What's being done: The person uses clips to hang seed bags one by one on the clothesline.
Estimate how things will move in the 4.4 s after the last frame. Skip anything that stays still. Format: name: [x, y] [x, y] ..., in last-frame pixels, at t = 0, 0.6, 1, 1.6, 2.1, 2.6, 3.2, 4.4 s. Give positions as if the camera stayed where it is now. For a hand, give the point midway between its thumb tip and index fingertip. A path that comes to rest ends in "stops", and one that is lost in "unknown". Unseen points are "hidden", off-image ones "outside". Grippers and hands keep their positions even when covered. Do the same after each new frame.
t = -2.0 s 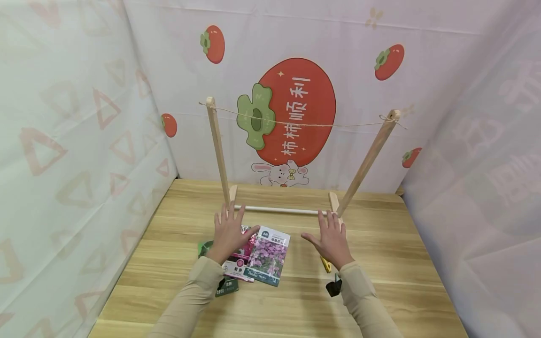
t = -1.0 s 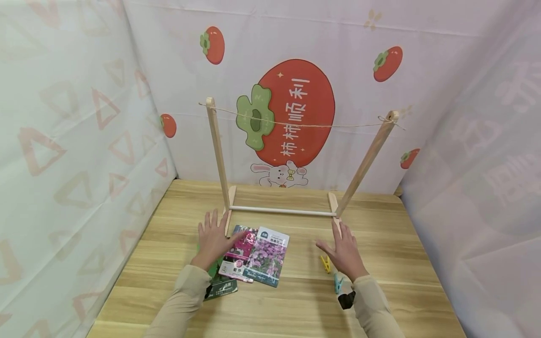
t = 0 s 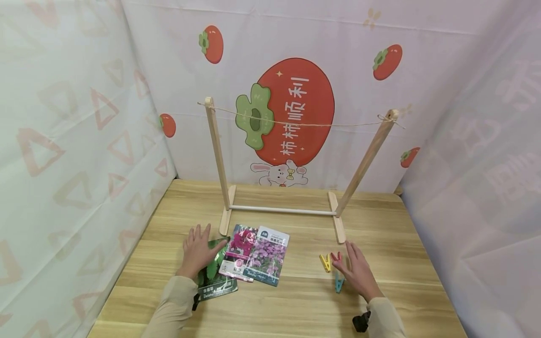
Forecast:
right hand: [342, 253] [344, 269] [343, 276] [340, 281] stops

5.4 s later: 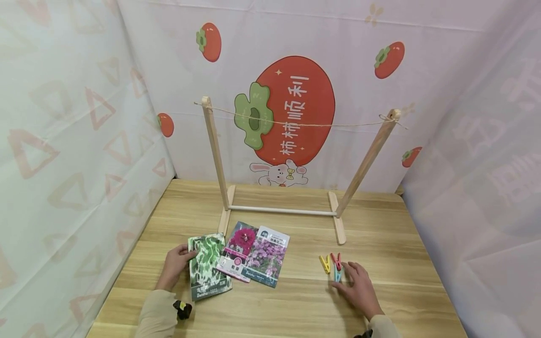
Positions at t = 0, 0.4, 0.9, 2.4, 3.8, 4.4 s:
green leaf seed bag: [208, 267] [202, 261] [193, 253] [193, 238] [202, 229] [214, 221]
blue clip: [338, 273] [338, 267] [337, 255] [334, 231] [336, 220] [328, 211]
left hand: [194, 251] [187, 245] [177, 239] [177, 227] [186, 217] [199, 206]
right hand: [338, 275] [339, 268] [338, 256] [336, 229] [334, 220] [326, 206]

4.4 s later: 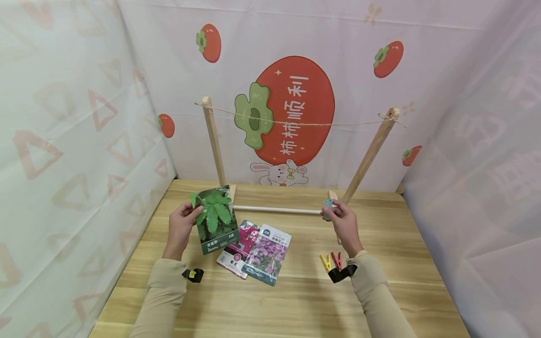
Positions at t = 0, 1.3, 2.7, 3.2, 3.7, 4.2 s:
green leaf seed bag: [216, 221] [228, 200] [237, 176] [235, 167] [238, 160] [241, 156]
blue clip: [328, 209] [312, 182] [291, 155] [281, 138] [273, 124] [258, 113]
left hand: [200, 206] [212, 186] [220, 159] [217, 151] [219, 143] [223, 138]
right hand: [326, 205] [312, 178] [292, 152] [282, 134] [275, 118] [260, 104]

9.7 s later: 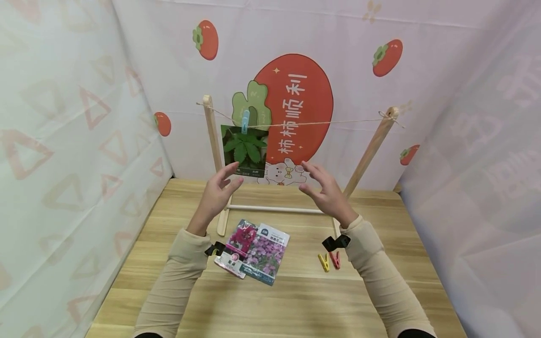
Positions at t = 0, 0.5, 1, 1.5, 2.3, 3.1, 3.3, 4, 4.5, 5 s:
left hand: [239, 171] [239, 183] [234, 196] [231, 209] [231, 223] [234, 233] [235, 235] [234, 241] [236, 245] [237, 246]
right hand: [300, 173] [308, 185] [312, 199] [321, 213] [333, 232] [339, 248] [340, 250] [336, 257] [334, 261] [334, 261]

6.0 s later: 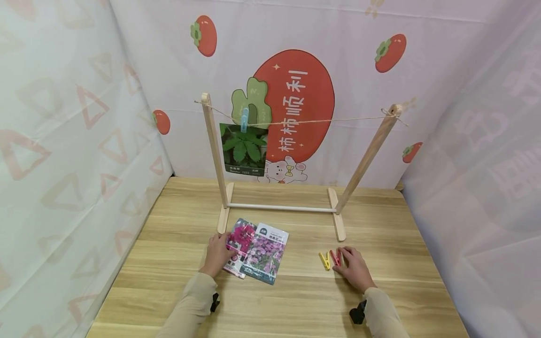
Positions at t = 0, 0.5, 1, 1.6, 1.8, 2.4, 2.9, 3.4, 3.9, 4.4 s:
magenta flower seed bag: [238, 248] [237, 250] [235, 249] [233, 248] [232, 247] [229, 242] [232, 235] [235, 230] stops
red clip: [336, 258] [335, 258] [336, 257] [336, 258] [335, 257] [335, 256] [336, 246] [334, 237] [332, 227] [335, 227]
left hand: [233, 244] [228, 245] [227, 242] [224, 240] [221, 238] [217, 235] [219, 229] [222, 224] stops
right hand: [337, 260] [336, 262] [338, 260] [337, 260] [336, 260] [338, 258] [338, 248] [335, 238] [333, 229] [337, 228]

